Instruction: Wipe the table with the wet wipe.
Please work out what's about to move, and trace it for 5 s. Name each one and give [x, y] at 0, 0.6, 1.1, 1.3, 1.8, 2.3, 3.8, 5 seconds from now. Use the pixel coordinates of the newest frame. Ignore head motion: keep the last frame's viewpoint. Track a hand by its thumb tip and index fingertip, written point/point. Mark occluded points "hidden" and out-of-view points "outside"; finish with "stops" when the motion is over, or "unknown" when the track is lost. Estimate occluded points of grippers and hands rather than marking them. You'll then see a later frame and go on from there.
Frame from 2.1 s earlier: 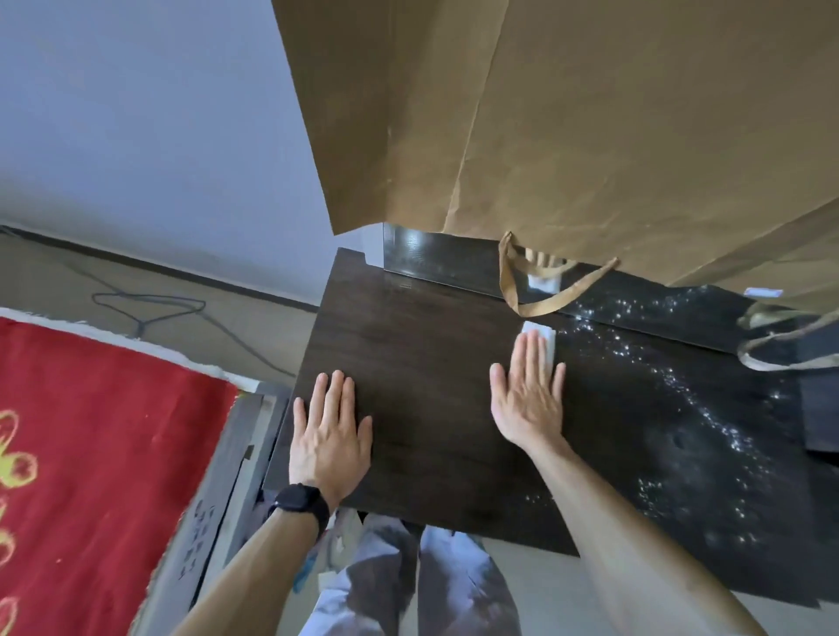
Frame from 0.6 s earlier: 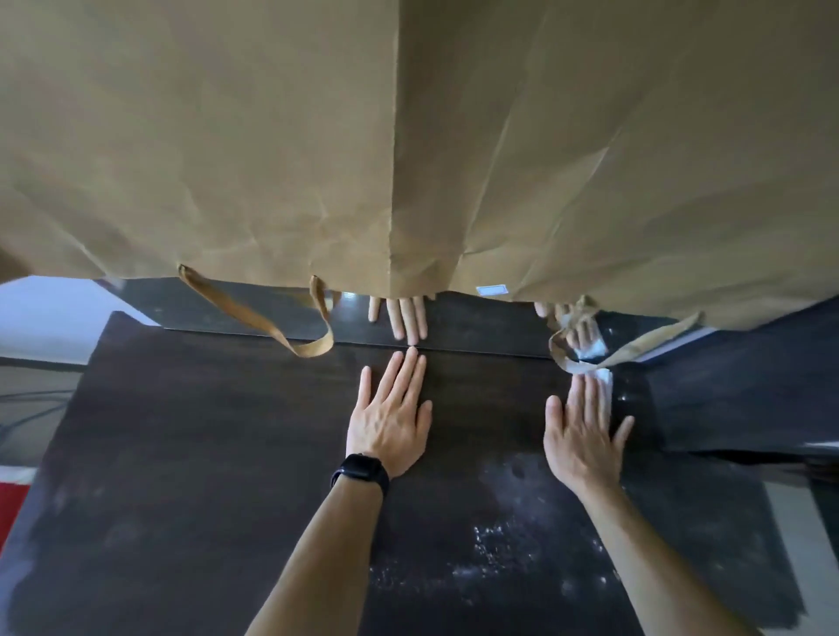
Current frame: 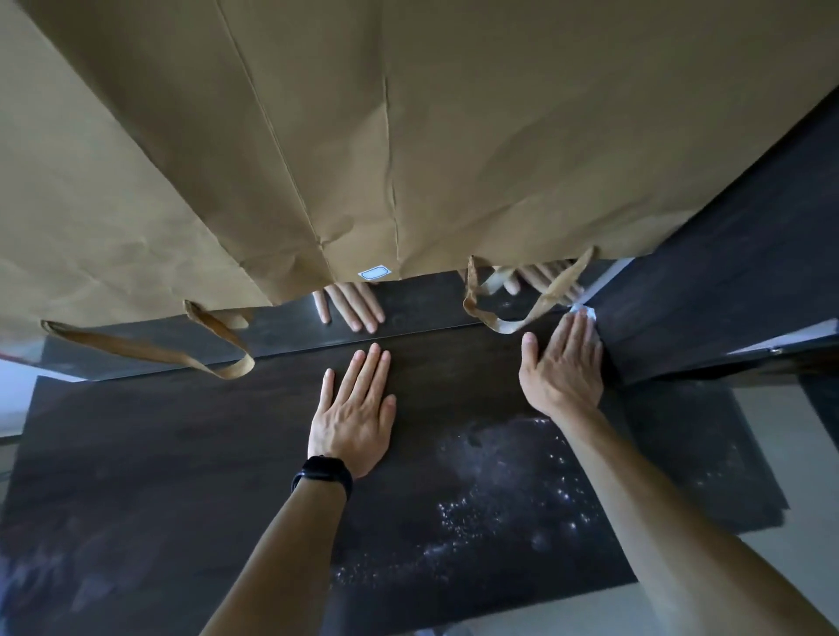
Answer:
white wet wipe: [582, 319] [632, 491] [352, 581] [226, 565] [316, 527] [566, 469] [666, 527] [644, 501]
left hand: [386, 395]/[380, 352] [380, 401]/[378, 358] [179, 534]/[188, 478] [145, 555]/[154, 498] [151, 554]/[157, 499] [314, 467]/[325, 418] [361, 451]/[370, 404] [369, 452]/[365, 409]
right hand: [534, 338]/[579, 318] [568, 481]/[620, 480] [283, 635]/[343, 579] outside/[210, 573] [265, 581]/[308, 520] [518, 471]/[559, 451] [607, 507]/[663, 512] [586, 517]/[629, 489]

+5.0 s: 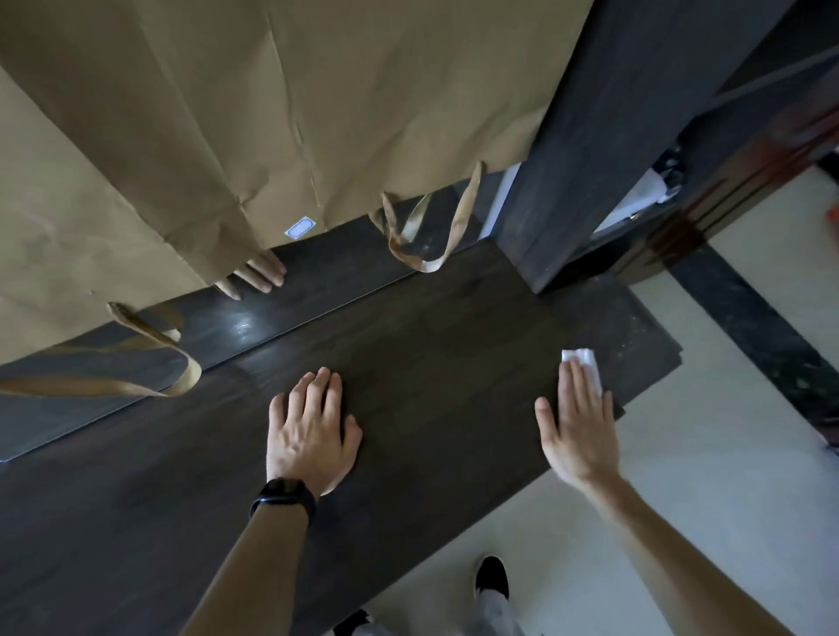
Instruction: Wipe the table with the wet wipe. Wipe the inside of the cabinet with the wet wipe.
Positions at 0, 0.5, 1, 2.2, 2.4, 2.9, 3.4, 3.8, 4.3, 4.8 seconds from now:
white wet wipe: [582, 366] [581, 358] [579, 386] [547, 329] [543, 330] [535, 334] [527, 338] [529, 345] [534, 357] [527, 344]
left hand: [346, 417]/[328, 383] [552, 347]/[537, 310] [560, 334]/[540, 302] [555, 335]/[537, 301] stops
right hand: [544, 396]/[569, 365] [569, 416]/[567, 368] [604, 414]/[580, 378] [540, 358]/[523, 318] [536, 357]/[519, 321] [537, 347]/[514, 318] [549, 357]/[523, 325] [524, 331]/[515, 327] [525, 319]/[523, 324] [521, 319]/[524, 327]

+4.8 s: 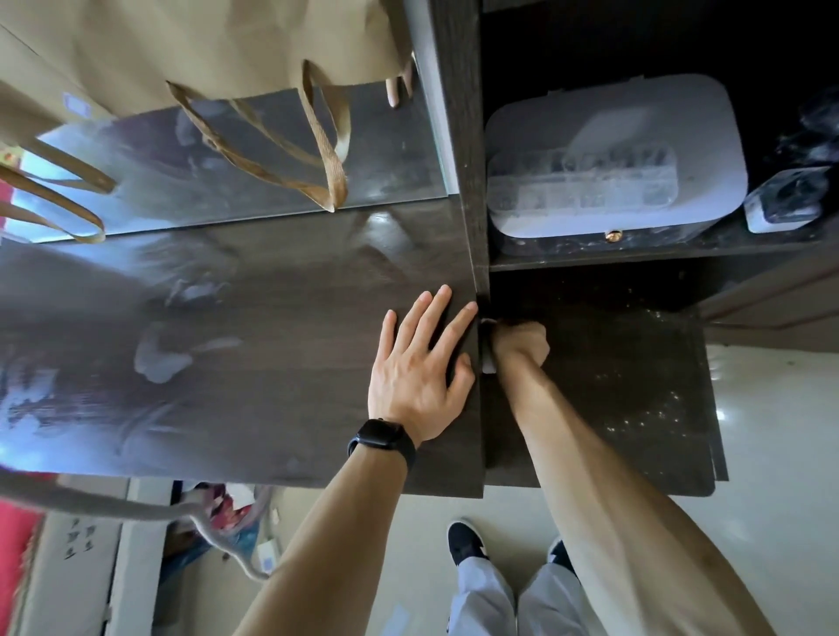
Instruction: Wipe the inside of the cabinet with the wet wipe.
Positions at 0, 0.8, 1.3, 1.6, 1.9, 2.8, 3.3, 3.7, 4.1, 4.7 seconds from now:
white wet wipe: [488, 351] [490, 358] [533, 377] [513, 354] [495, 339] [570, 264] [700, 345] [683, 349] [673, 335] [693, 364]
left hand: [460, 356]/[465, 304] [459, 355]/[464, 302] [461, 355]/[465, 302] [460, 354]/[464, 303] [459, 352]/[463, 303] [461, 355]/[460, 305] [484, 365]/[459, 310] stops
right hand: [493, 320]/[502, 331] [495, 326]/[515, 323] [546, 351]/[541, 359] [517, 368]/[513, 349] [489, 395]/[490, 347] [537, 311]/[565, 273] [635, 368]/[691, 353] [671, 369]/[692, 338] [671, 345]/[697, 323] [716, 355]/[716, 350]

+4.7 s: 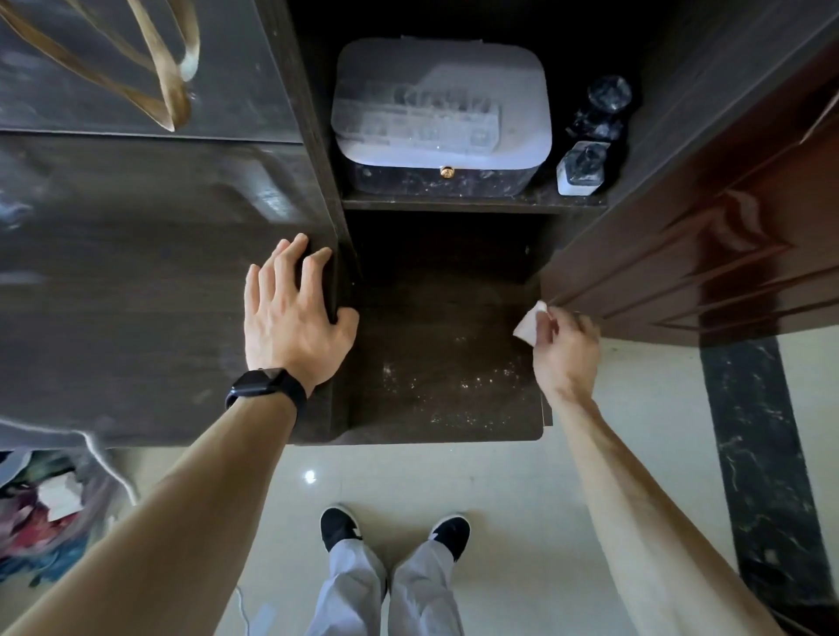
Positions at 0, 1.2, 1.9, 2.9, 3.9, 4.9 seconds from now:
white wet wipe: [531, 325] [508, 416] [480, 351] [477, 469] [436, 354] [366, 356]
left hand: [343, 310]/[319, 253] [341, 309]/[318, 253] [341, 307]/[318, 251] [340, 307]/[317, 251] [332, 367]/[296, 302] [332, 366]/[295, 302]
right hand: [547, 316]/[548, 314] [518, 416]/[504, 403] [499, 368]/[479, 351] [501, 465]/[473, 475] [453, 354]/[439, 348] [393, 363]/[367, 348]

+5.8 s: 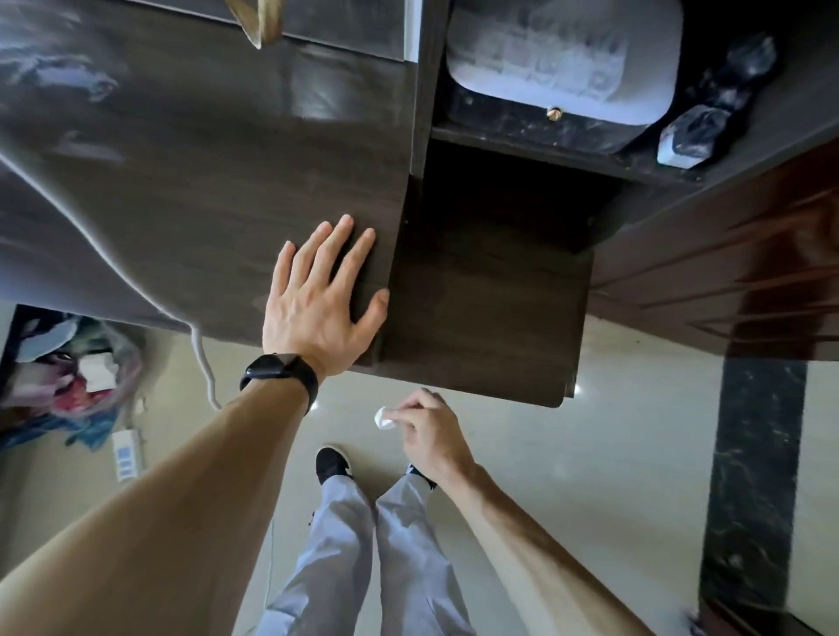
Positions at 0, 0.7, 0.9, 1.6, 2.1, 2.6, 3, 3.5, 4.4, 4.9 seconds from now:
white wet wipe: [385, 418] [368, 403] [413, 382] [364, 368] [259, 379] [329, 364] [351, 401] [415, 358] [561, 371] [565, 405]
left hand: [379, 288]/[362, 229] [377, 290]/[361, 233] [368, 287]/[362, 239] [233, 283]/[258, 237] [232, 284]/[259, 238] [234, 284]/[259, 238] [244, 282]/[257, 235] [404, 306]/[409, 268] [401, 301]/[404, 272] [398, 301]/[405, 269]
right hand: [405, 419]/[383, 414] [388, 421]/[366, 400] [427, 395]/[419, 377] [366, 374]/[373, 377] [274, 387]/[260, 371] [330, 375]/[334, 361] [356, 408]/[361, 394] [424, 399]/[416, 357] [571, 405]/[565, 366] [565, 429]/[568, 410]

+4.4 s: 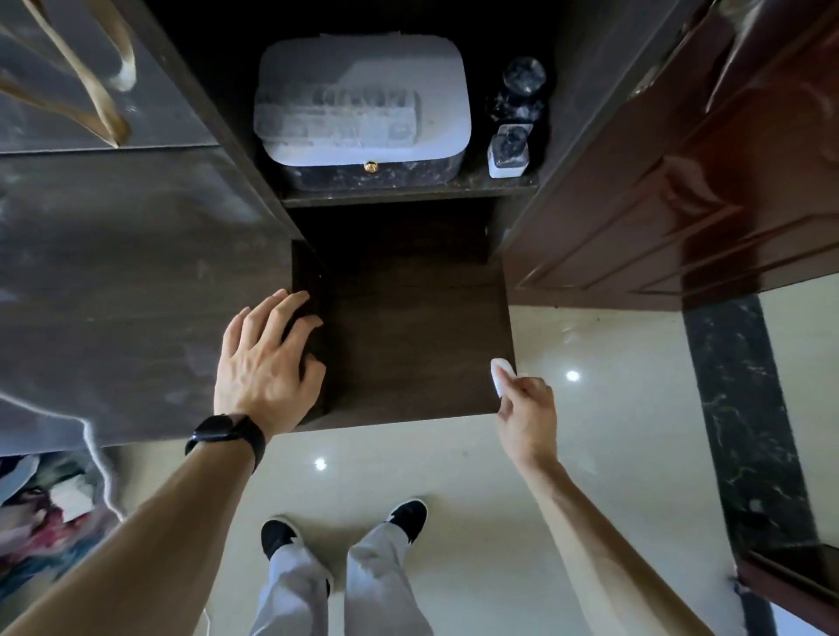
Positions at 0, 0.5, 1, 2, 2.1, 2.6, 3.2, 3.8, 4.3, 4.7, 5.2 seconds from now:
white wet wipe: [501, 374] [508, 406] [502, 383] [483, 303] [484, 310] [494, 264] [514, 274] [352, 469] [253, 367] [13, 534] outside
left hand: [308, 356]/[311, 326] [306, 356]/[310, 324] [306, 355]/[309, 321] [308, 353]/[310, 318] [307, 353]/[310, 319] [307, 352]/[308, 318] [309, 351]/[311, 318] [309, 359]/[311, 314] outside outside outside
right hand: [519, 403]/[502, 368] [514, 429]/[512, 410] [502, 411]/[501, 380] [491, 323]/[487, 307] [496, 325]/[487, 309] [499, 272]/[498, 264] [514, 267]/[513, 271] [362, 460]/[353, 462] [258, 371]/[248, 352] [34, 541]/[8, 534] outside

